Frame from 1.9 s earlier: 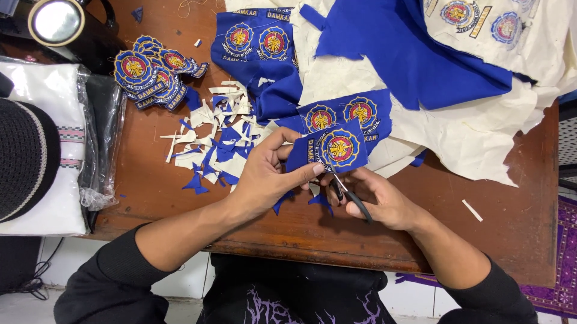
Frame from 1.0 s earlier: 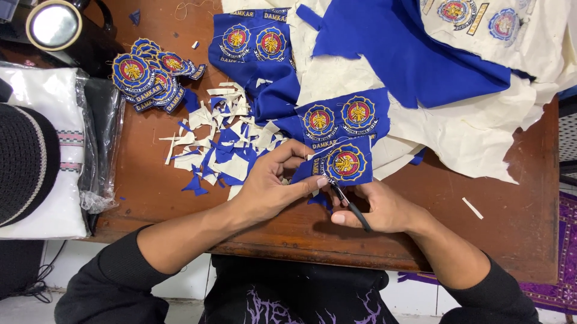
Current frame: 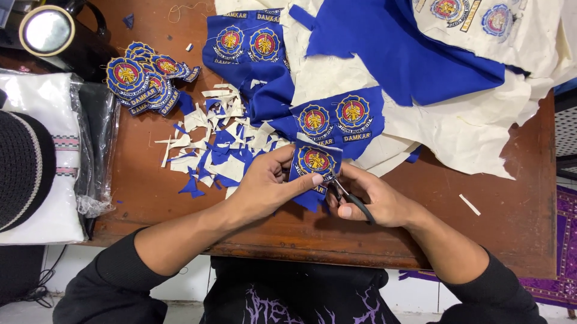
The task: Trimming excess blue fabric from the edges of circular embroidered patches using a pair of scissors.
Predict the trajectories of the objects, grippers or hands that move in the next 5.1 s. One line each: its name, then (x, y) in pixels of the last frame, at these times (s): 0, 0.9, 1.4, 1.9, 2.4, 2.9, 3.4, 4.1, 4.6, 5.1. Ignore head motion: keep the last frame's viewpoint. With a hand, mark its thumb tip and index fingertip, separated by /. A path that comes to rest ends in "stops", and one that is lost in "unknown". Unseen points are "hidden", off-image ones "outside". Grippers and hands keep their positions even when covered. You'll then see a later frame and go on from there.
blue fabric piece with embroidered patch: (314, 172) (309, 183) (311, 184) stops
left hand: (322, 177)/(320, 163) (324, 183)/(323, 198) (318, 178)/(313, 197) (323, 175)/(320, 194) (325, 171)/(325, 190) stops
right hand: (336, 216)/(322, 188) (337, 211)/(316, 198) (334, 207)/(314, 201) (331, 214)/(314, 205) (333, 213)/(319, 206) (333, 212)/(319, 204) (330, 212)/(319, 205) (328, 212)/(318, 206) (331, 215)/(318, 203) (327, 217)/(313, 195)

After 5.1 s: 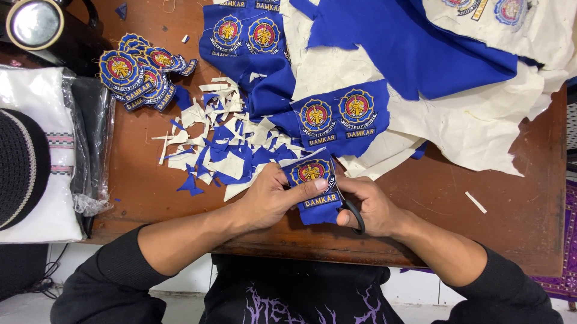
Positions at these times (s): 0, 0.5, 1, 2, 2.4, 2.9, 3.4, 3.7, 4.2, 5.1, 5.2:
black-handled scissors: (344, 200) (343, 200) (339, 201) (342, 203) (342, 203) (341, 203) (341, 203) (340, 202) (340, 202) (347, 210) (348, 211)
left hand: (330, 176)/(329, 192) (325, 176)/(328, 190) (315, 169)/(323, 176) (319, 174)/(327, 178) (319, 175)/(326, 184) (320, 174)/(327, 183) (317, 175)/(322, 183) (317, 175)/(325, 180) (320, 172)/(328, 181) (323, 177)/(321, 194) (322, 178)/(320, 196)
right hand: (329, 220)/(315, 196) (329, 218)/(314, 196) (328, 220)/(319, 201) (340, 226)/(315, 177) (337, 228)/(309, 171) (341, 230)/(313, 179) (339, 231)/(311, 181) (335, 226)/(306, 172) (334, 225)/(307, 174) (320, 224)/(311, 183) (318, 226)/(312, 184)

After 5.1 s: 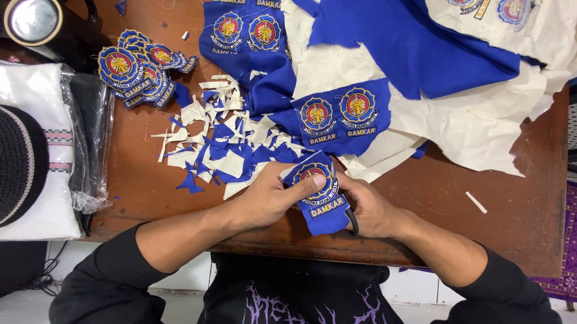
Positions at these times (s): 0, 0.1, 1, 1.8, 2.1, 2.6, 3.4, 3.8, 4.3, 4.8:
left hand: (324, 176)/(321, 193) (323, 177)/(321, 195) (322, 177)/(317, 198) (326, 181)/(307, 206) (326, 179)/(308, 204) (326, 180)/(314, 204) (327, 181)/(319, 203) (321, 175)/(321, 194) (321, 173)/(322, 192) (323, 174)/(302, 201)

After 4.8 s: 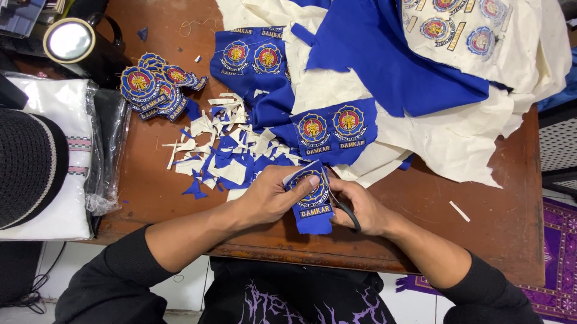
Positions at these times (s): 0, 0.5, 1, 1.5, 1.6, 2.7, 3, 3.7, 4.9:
left hand: (317, 176)/(299, 199) (319, 178)/(299, 201) (317, 177)/(298, 200) (318, 180)/(298, 201) (318, 181)/(298, 202) (322, 181)/(301, 206) (324, 181)/(301, 203) (320, 181)/(303, 202) (319, 180)/(320, 187)

